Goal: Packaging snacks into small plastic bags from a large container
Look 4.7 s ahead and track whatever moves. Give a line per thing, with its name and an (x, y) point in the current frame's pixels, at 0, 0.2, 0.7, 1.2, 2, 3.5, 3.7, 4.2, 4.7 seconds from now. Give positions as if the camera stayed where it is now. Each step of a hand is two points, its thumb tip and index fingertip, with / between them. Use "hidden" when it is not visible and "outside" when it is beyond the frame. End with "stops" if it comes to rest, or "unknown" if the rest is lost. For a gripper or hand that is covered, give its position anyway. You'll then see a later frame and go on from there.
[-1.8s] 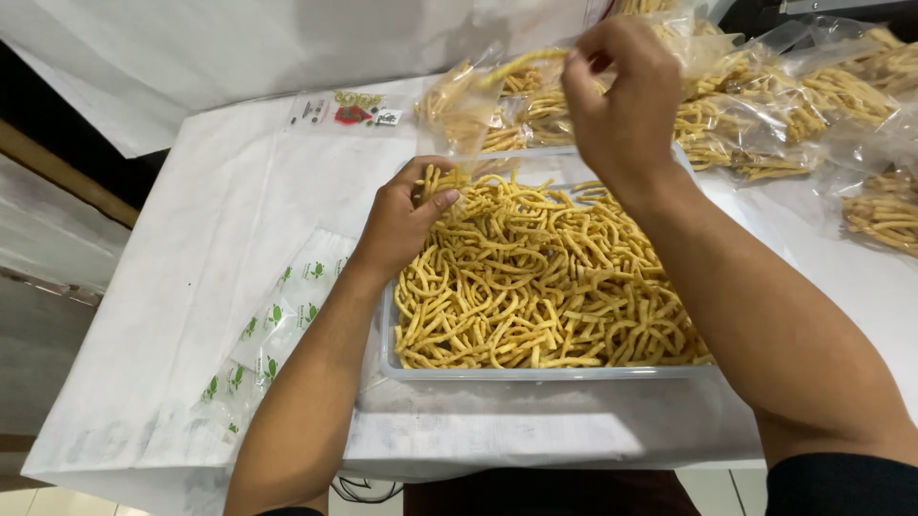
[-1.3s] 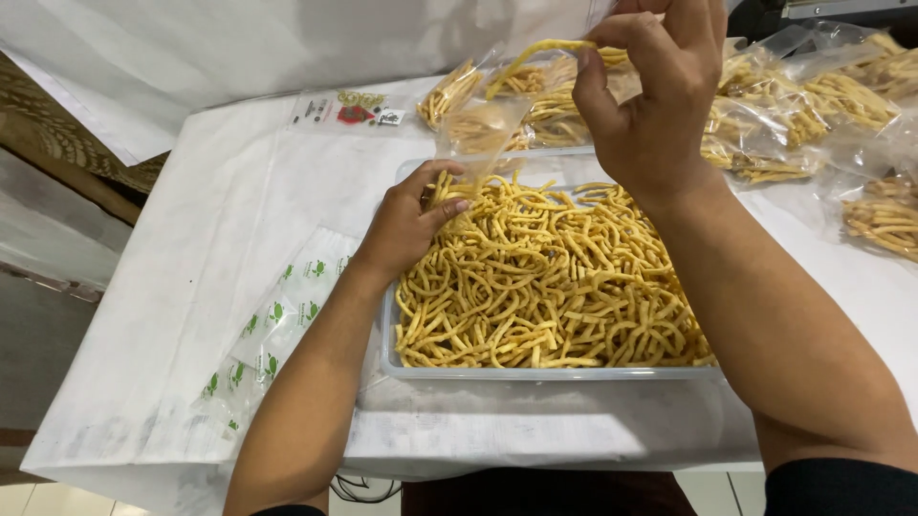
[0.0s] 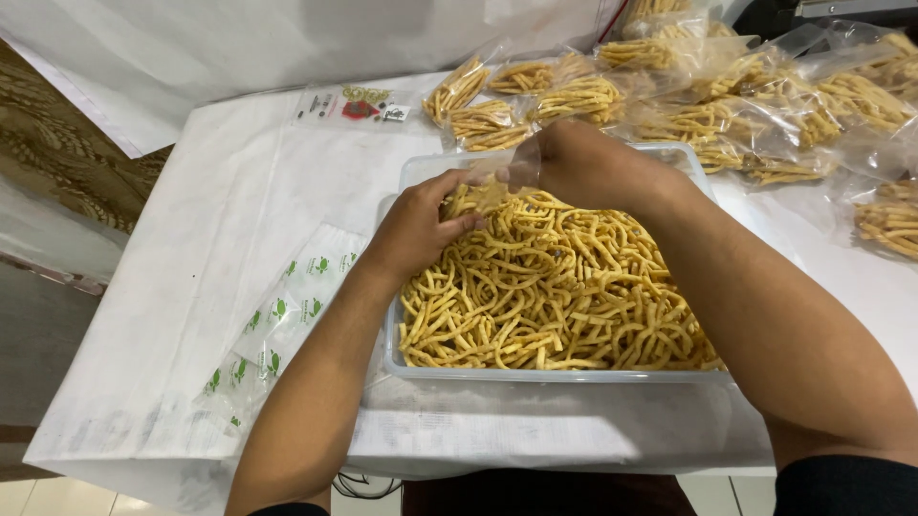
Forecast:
clear plastic bag of snack sticks: (485, 189) (482, 185) (499, 174) (482, 185) (471, 169) (430, 135) (434, 138) (473, 163) (495, 170)
short yellow snack stick: hidden hidden hidden hidden hidden (497, 169) (489, 168) (584, 18) (543, 127)
left hand: (483, 221)/(481, 180) (480, 226)/(475, 173) (478, 209)/(475, 169) (482, 217)/(477, 192) (481, 208)/(473, 192) (455, 178)/(447, 153) (462, 178)/(454, 151) (483, 213)/(479, 185) (491, 230)/(494, 197)
right hand: (504, 174)/(514, 189) (515, 152)/(512, 174) (542, 136)/(532, 141) (470, 155)/(468, 134) (499, 151)/(504, 154) (507, 147)/(506, 153) (509, 148)/(507, 155) (623, 17)/(621, 21) (563, 109)/(550, 102)

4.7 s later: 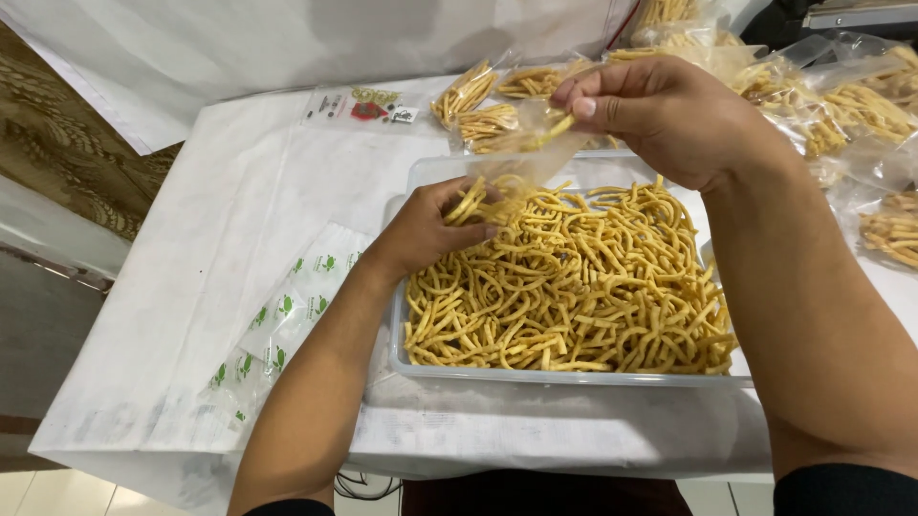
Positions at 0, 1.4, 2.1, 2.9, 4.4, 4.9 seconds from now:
clear plastic bag of snack sticks: (505, 172) (481, 203) (480, 195) (441, 143) (445, 142) (455, 145)
left hand: (499, 231)/(502, 199) (497, 239)/(500, 208) (495, 229)/(495, 198) (470, 181)/(458, 163) (473, 182)/(460, 160) (471, 187)/(467, 166)
right hand: (574, 113)/(561, 106) (495, 196)/(485, 192) (504, 180)/(510, 176) (497, 217)/(513, 216) (493, 201)/(503, 202) (550, 131)/(539, 121)

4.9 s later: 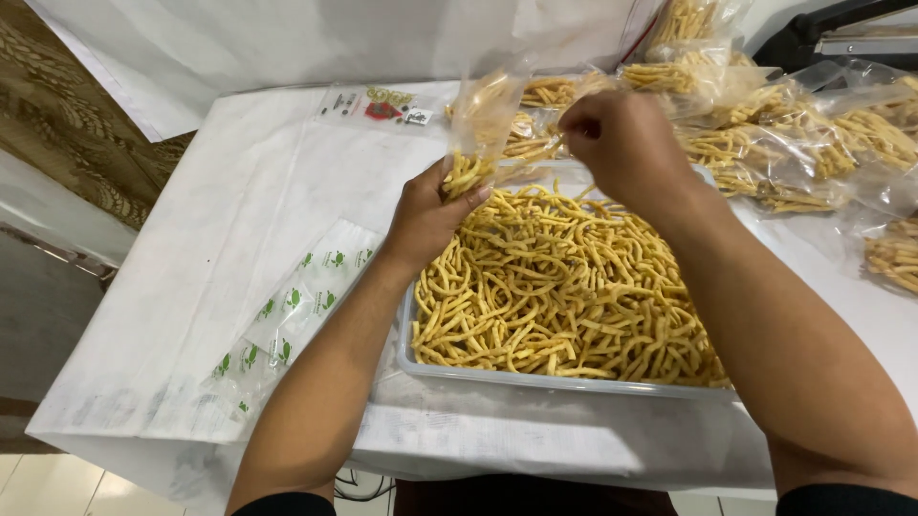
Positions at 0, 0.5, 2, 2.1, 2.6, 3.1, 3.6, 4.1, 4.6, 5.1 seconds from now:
clear plastic bag of snack sticks: (476, 146) (514, 155) (541, 235) (539, 232) (536, 236) (546, 207) (503, 176) (519, 195) (529, 209) (529, 208)
yellow snack stick: (542, 145) (570, 106) hidden hidden hidden hidden hidden hidden hidden hidden
left hand: (490, 189)/(486, 168) (509, 204)/(493, 170) (541, 241)/(545, 240) (538, 236)/(547, 229) (533, 252)/(543, 227) (514, 245)/(517, 224) (512, 229)/(525, 185) (519, 236)/(530, 196) (529, 240)/(537, 206) (533, 246)/(532, 204)
right hand: (570, 138)/(559, 128) (599, 71)/(592, 71) (580, 231)/(575, 212) (600, 202)/(575, 210) (578, 224)/(568, 218) (626, 176)/(624, 193) (620, 259)/(619, 253) (586, 257)/(582, 242) (645, 179)/(656, 163) (584, 206)/(578, 185)

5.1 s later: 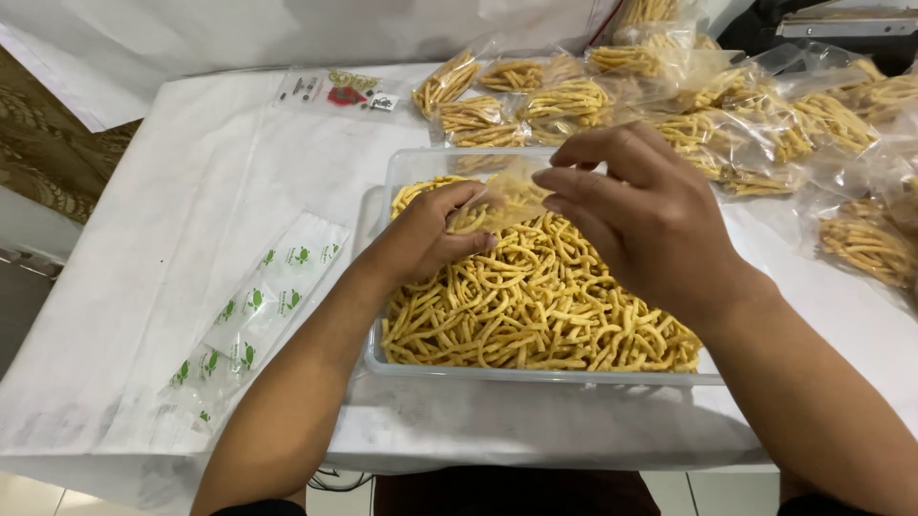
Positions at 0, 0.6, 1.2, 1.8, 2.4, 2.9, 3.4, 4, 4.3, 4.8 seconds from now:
clear plastic bag of snack sticks: (496, 201) (466, 170) (470, 165) (540, 199) (567, 235) (565, 245) (552, 253) (539, 263) (543, 259) (547, 258)
bent yellow snack stick: hidden hidden (645, 226) (722, 160) (628, 209) (622, 224) hidden hidden hidden hidden
left hand: (501, 240)/(499, 196) (481, 230)/(471, 173) (485, 221)/(478, 180) (509, 252)/(510, 197) (515, 283)/(536, 232) (515, 282)/(539, 237) (524, 285)/(544, 241) (523, 264)/(545, 238) (520, 253)/(543, 232) (520, 264)/(543, 237)
right hand: (548, 202)/(541, 180) (633, 279)/(613, 277) (662, 199)/(656, 198) (775, 172)/(796, 176) (663, 213)/(665, 210) (646, 222)/(658, 216) (602, 245)/(595, 233) (594, 257)/(579, 237) (601, 245)/(582, 228) (635, 227)/(587, 228)

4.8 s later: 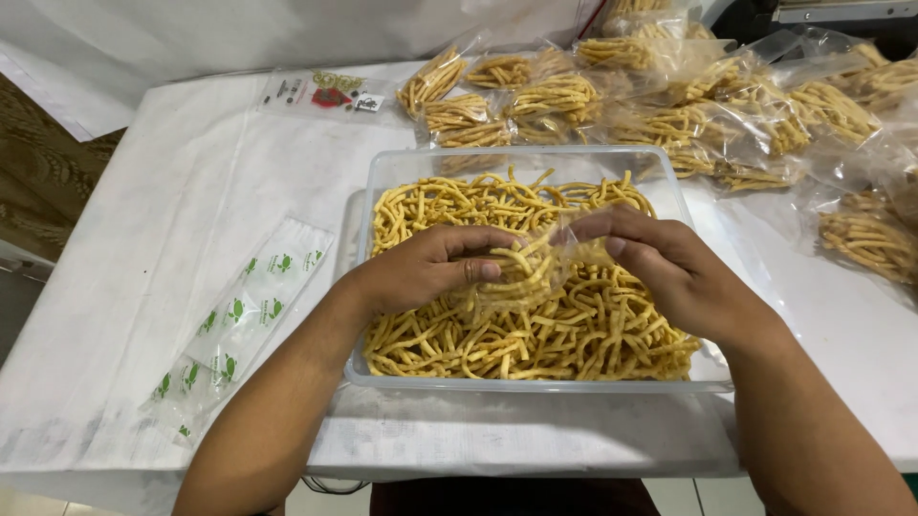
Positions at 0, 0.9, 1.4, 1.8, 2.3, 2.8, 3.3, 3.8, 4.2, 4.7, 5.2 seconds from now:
clear plastic bag of snack sticks: (524, 268) (519, 276) (518, 278) (520, 281) (526, 270) (522, 285) (498, 246) (486, 245) (483, 242) (509, 246) (462, 204)
left hand: (497, 274)/(522, 245) (494, 272)/(521, 245) (497, 270)/(528, 257) (505, 292)/(524, 260) (506, 312)/(530, 258) (505, 308)/(531, 254) (497, 265)/(515, 222) (489, 296)/(512, 231) (486, 246)/(508, 205) (496, 286)/(509, 259) (481, 239)/(486, 198)
right hand: (611, 237)/(564, 237) (566, 273)/(559, 256) (556, 270)/(543, 259) (562, 273)/(546, 257) (580, 261)/(569, 248) (568, 298)/(559, 288) (543, 245)/(544, 230) (521, 224)/(540, 202) (508, 245)/(516, 234) (568, 194)/(571, 223) (626, 175)/(631, 145)

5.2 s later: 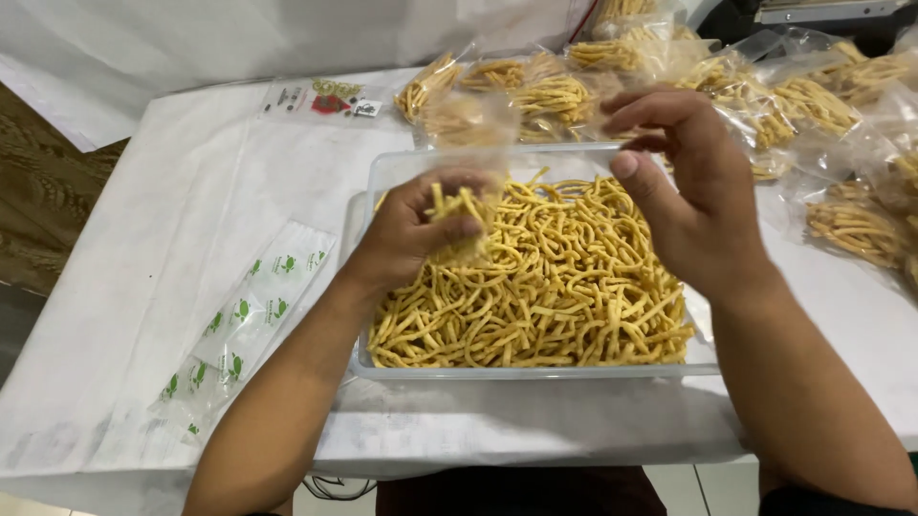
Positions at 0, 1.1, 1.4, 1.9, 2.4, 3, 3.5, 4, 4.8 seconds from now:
clear plastic bag of snack sticks: (462, 193) (493, 177) (518, 195) (539, 204) (559, 221) (593, 224) (585, 224) (582, 233) (588, 219)
long yellow snack stick: hidden (667, 208) (714, 148) (672, 165) (620, 201) (617, 221) hidden hidden hidden
left hand: (481, 226)/(485, 188) (483, 234)/(484, 184) (487, 246)/(495, 203) (499, 256)/(510, 204) (506, 259)/(517, 218) (550, 248)/(565, 219) (561, 250)/(569, 214) (563, 260)/(578, 226) (528, 251)/(540, 220)
right hand: (617, 155)/(620, 127) (697, 214)/(687, 195) (751, 156)/(773, 147) (713, 177)/(736, 162) (685, 193)/(672, 182) (674, 199)/(673, 197) (631, 208)/(629, 221) (606, 224)/(612, 222) (649, 209)/(645, 191)

